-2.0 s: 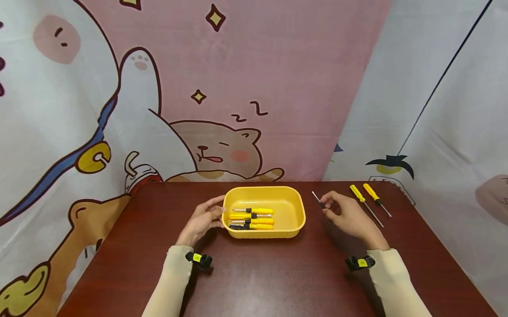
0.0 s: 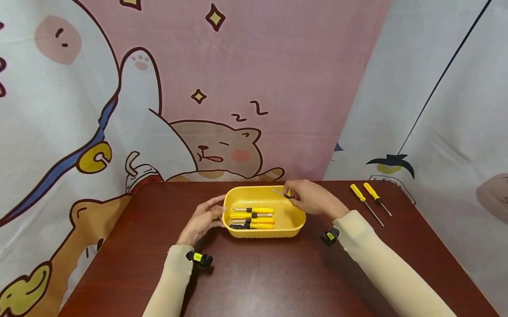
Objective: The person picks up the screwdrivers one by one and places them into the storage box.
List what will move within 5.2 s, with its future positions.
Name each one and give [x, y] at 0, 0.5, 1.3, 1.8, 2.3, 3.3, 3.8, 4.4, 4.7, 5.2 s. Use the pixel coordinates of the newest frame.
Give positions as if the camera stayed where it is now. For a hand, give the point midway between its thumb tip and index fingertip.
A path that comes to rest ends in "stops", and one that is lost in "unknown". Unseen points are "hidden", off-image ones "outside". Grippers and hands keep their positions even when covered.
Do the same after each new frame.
small black-handled screwdriver: [286, 195] [277, 193] [268, 193] [256, 202] [252, 204] [248, 208] stops
right hand: [293, 199] [284, 197] [273, 194] [262, 204] [259, 205] [257, 207] [258, 208] [259, 206] [257, 206] [254, 204]

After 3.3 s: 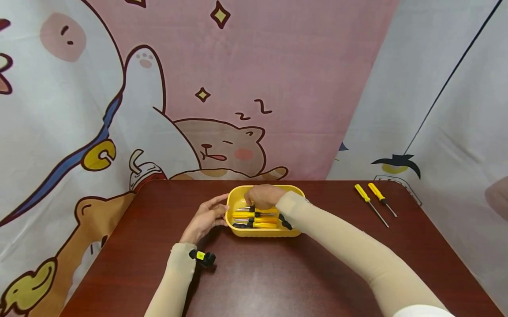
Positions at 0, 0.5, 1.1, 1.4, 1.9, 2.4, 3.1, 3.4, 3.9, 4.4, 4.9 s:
right hand: [260, 207] [261, 208] [262, 206] [260, 205] [257, 203] [257, 203] [259, 200] [262, 195] [274, 186] [292, 180] [310, 179]

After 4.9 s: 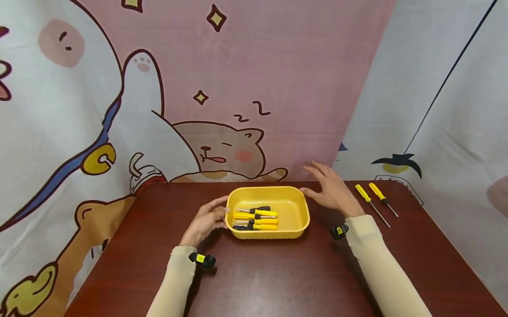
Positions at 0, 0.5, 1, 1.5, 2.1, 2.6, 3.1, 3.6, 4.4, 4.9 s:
long yellow-handled screwdriver: [371, 204] [371, 204] [371, 204] [371, 204] [371, 204] [365, 198] [365, 198] [361, 197] [360, 198] [355, 195]
right hand: [309, 180] [325, 180] [340, 182] [355, 185] [367, 192] [371, 194] [371, 194] [367, 192] [364, 189] [358, 186]

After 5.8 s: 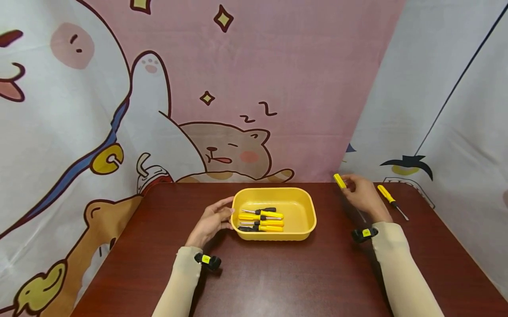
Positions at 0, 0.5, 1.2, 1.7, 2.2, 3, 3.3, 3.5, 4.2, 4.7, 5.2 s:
long yellow-handled screwdriver: [348, 195] [341, 194] [335, 194] [326, 194] [317, 195] [303, 196] [299, 196] [297, 197] [289, 198] [284, 202] [275, 203]
right hand: [348, 184] [341, 185] [333, 184] [323, 185] [312, 187] [298, 190] [293, 192] [290, 193] [283, 197] [278, 201] [269, 202]

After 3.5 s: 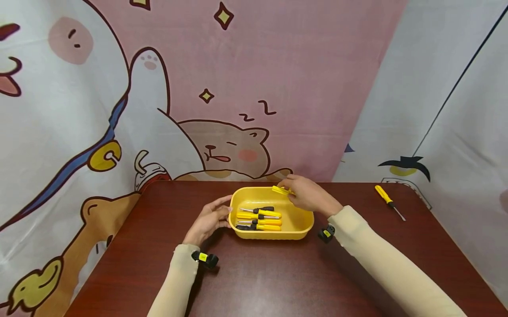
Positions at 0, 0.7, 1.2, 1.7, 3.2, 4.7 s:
long yellow-handled screwdriver: [295, 196] [287, 197] [282, 201] [273, 202] [260, 207] [263, 208]
right hand: [289, 192] [281, 196] [276, 200] [267, 201] [257, 208] [253, 207]

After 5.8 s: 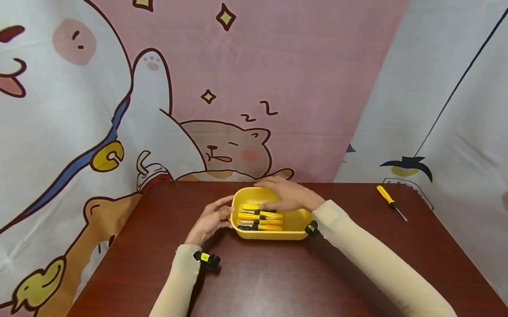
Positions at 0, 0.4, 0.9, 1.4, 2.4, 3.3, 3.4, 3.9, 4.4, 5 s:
right hand: [263, 197] [271, 189] [287, 182] [305, 181] [330, 178] [357, 178] [360, 179] [372, 185] [384, 192] [393, 197]

